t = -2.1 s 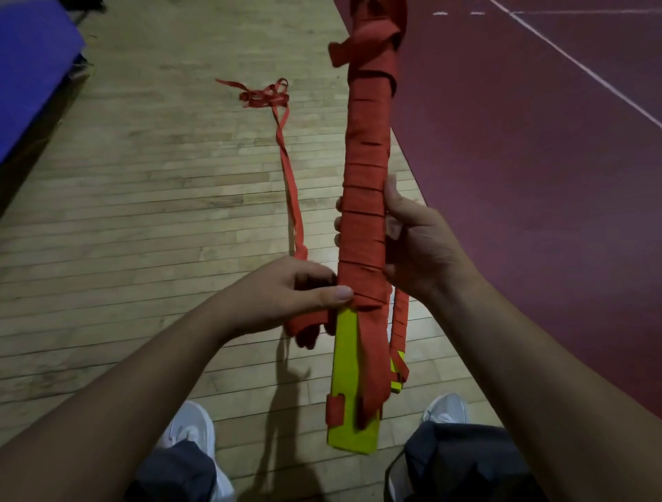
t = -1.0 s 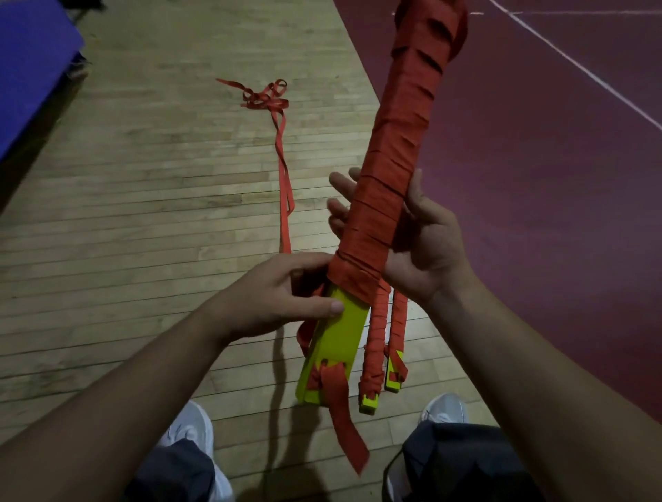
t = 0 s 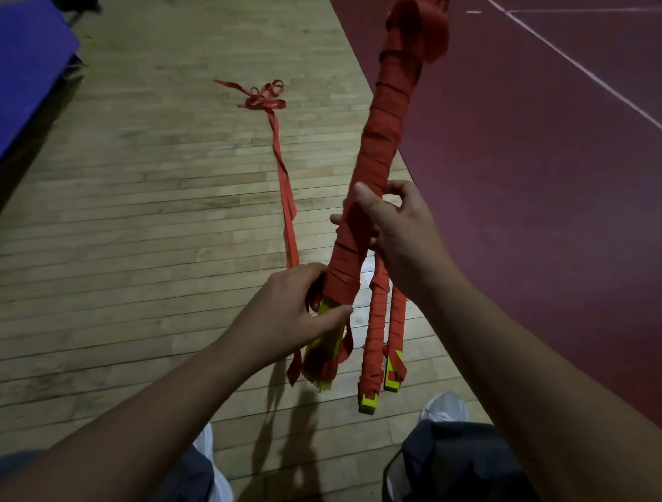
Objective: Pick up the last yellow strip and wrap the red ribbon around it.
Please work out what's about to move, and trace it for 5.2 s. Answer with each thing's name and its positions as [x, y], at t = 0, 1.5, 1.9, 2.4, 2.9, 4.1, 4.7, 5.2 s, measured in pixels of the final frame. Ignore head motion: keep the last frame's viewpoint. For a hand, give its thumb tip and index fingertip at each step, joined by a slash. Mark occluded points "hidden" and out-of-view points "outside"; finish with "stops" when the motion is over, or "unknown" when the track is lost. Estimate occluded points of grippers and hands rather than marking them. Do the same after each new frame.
yellow strip bundle wrapped in red: [368, 186] [377, 180] [373, 183] [381, 171] [375, 176] [361, 190] [359, 197] [364, 191]
long red ribbon: [287, 191] [284, 190] [285, 193] [279, 196] [275, 198] [274, 191] [276, 194] [276, 197]
left hand: [353, 306]/[342, 287] [334, 310]/[349, 284] [352, 309]/[340, 311] [329, 350]/[332, 306] [326, 319]/[330, 298] [354, 314]/[333, 274] [334, 313]/[350, 278] [325, 306]/[318, 298]
right hand: [357, 186]/[367, 189] [387, 177]/[348, 183] [388, 174]/[348, 194] [367, 195]/[362, 187] [362, 199]/[359, 191] [336, 215]/[355, 205] [378, 184]/[340, 195] [359, 201]/[351, 190]

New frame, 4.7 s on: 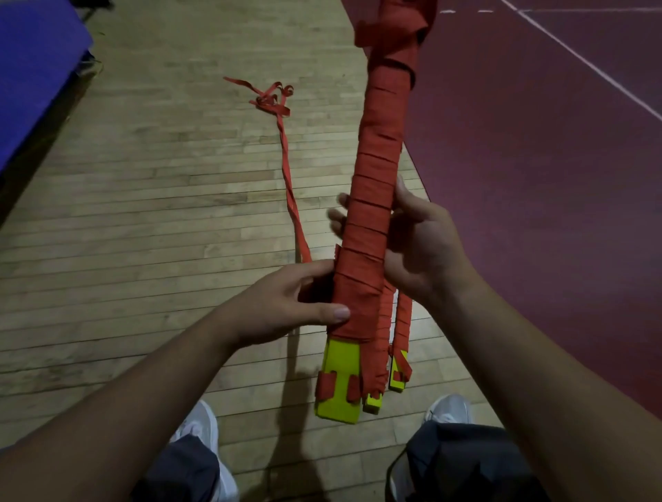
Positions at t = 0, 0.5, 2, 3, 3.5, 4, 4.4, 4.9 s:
yellow strip bundle wrapped in red: [372, 197] [377, 190] [392, 180] [384, 184] [387, 174] [382, 173] [384, 178] [390, 171]
long red ribbon: [290, 191] [289, 195] [287, 200] [302, 198] [296, 199] stops
left hand: [345, 312]/[362, 277] [335, 304]/[328, 297] [355, 330]/[333, 297] [351, 309]/[355, 301] [363, 330]/[342, 281] [346, 314]/[362, 274] [348, 317]/[351, 304] [369, 326]/[339, 259]
right hand: [392, 183]/[353, 194] [372, 200]/[364, 189] [376, 195]/[379, 190] [398, 181]/[362, 195] [367, 193]/[376, 193] [392, 182]/[367, 180] [387, 187]/[361, 192] [362, 200]/[380, 190]

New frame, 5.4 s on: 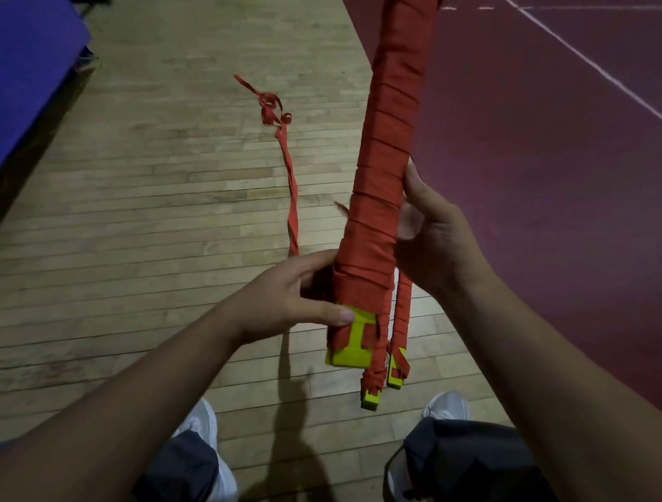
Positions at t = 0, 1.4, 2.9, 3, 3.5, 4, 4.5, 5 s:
yellow strip bundle wrapped in red: [381, 171] [394, 164] [382, 168] [381, 173] [388, 172] [412, 168] [384, 164] [386, 172]
left hand: [353, 316]/[366, 262] [343, 320]/[362, 258] [345, 319]/[351, 254] [338, 324]/[357, 268] [334, 321]/[321, 312] [350, 329]/[329, 284] [356, 327]/[360, 292] [352, 344]/[357, 316]
right hand: [395, 171]/[361, 175] [401, 182]/[399, 177] [393, 179]/[390, 176] [391, 178]/[354, 178] [374, 201]/[362, 197] [372, 195]/[383, 196] [395, 184]/[385, 174] [386, 192]/[357, 196]

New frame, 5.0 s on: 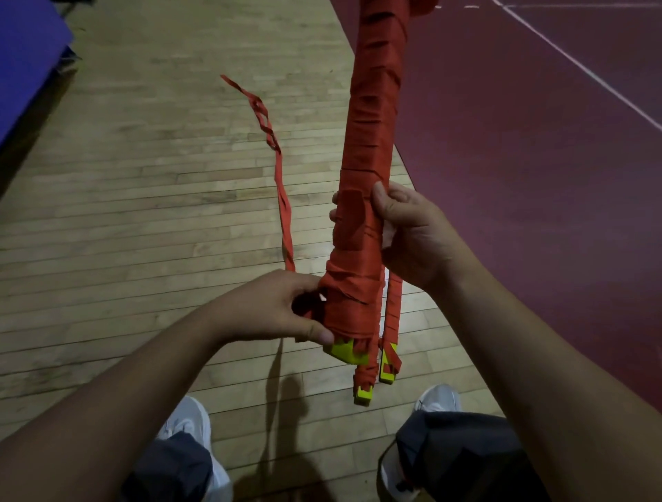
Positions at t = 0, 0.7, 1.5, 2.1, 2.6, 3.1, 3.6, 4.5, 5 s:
yellow strip bundle wrapped in red: [366, 171] [365, 166] [346, 191] [355, 190] [344, 193] [353, 203] [347, 198] [346, 208] [348, 210]
left hand: [337, 340]/[342, 312] [327, 273]/[310, 271] [330, 295]/[342, 279] [310, 295]/[313, 289] [335, 294]/[319, 265] [331, 301]/[343, 276] [312, 260]/[319, 255] [328, 287]/[338, 259] [316, 307]/[298, 302]
right hand: [367, 190]/[340, 195] [338, 225]/[344, 197] [367, 179]/[327, 187] [352, 208]/[352, 191] [329, 215]/[352, 205] [371, 184]/[325, 190] [349, 199]/[341, 198] [366, 180]/[331, 196] [360, 188]/[336, 204]

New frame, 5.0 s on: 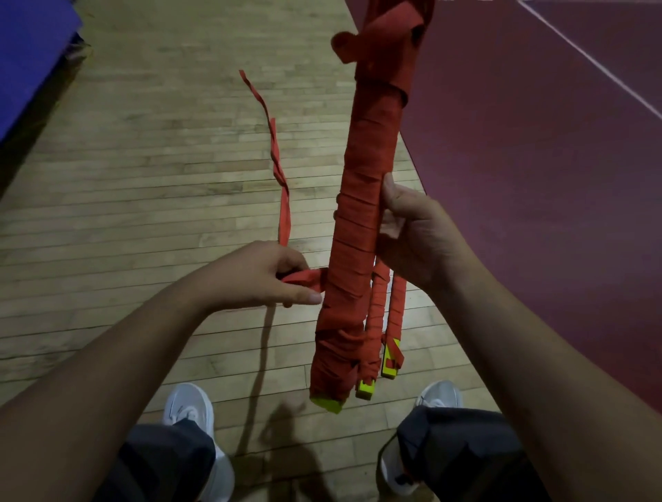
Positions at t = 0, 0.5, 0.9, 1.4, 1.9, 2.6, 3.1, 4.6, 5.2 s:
yellow strip bundle wrapped in red: [360, 202] [354, 198] [345, 208] [353, 214] [356, 203] [341, 216] [350, 211] [347, 217] [332, 226]
left hand: [325, 299]/[306, 293] [350, 281]/[329, 258] [329, 256]/[328, 243] [335, 274]/[338, 267] [328, 246]/[322, 241] [321, 248]/[330, 230] [329, 269]/[333, 265] [317, 254]/[316, 254] [332, 241]/[324, 227]
right hand: [373, 180]/[348, 196] [344, 198]/[352, 201] [379, 174]/[363, 200] [367, 179]/[355, 202] [350, 194]/[357, 198] [379, 168]/[349, 194] [365, 184]/[342, 199] [352, 204]/[343, 203] [342, 201]/[350, 210]

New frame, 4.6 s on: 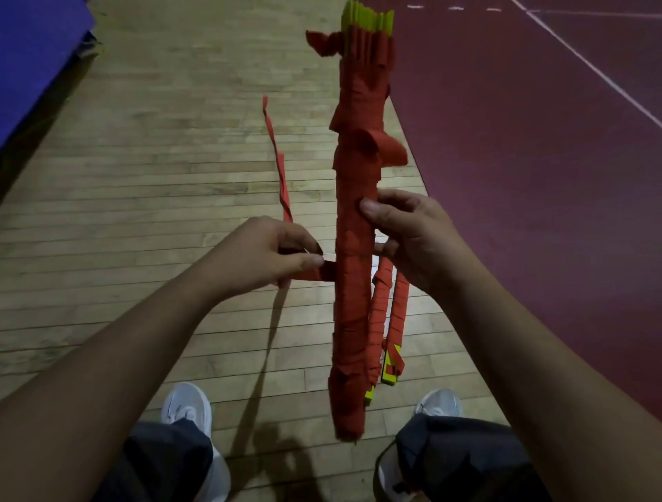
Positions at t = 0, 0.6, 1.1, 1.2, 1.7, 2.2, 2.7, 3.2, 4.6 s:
yellow strip bundle wrapped in red: [356, 223] [340, 231] [327, 222] [325, 223] [319, 214] [304, 240] [304, 227] [306, 227] [317, 218]
long red ribbon: [284, 202] [283, 200] [285, 259] [281, 260] [253, 260] [256, 272] [251, 260] [245, 264] [252, 247]
left hand: [324, 258]/[324, 258] [340, 246]/[332, 232] [313, 200]/[312, 208] [311, 203]/[307, 209] [293, 209]/[289, 211] [299, 203]/[289, 213] [287, 199]/[290, 207] [293, 190]/[283, 220] [278, 182]/[283, 207]
right hand: [361, 210]/[352, 208] [351, 206]/[358, 215] [346, 211]/[316, 237] [346, 212]/[315, 232] [326, 225]/[320, 249] [284, 253]/[321, 260] [314, 221]/[286, 248] [296, 245]/[313, 254] [316, 226]/[315, 235]

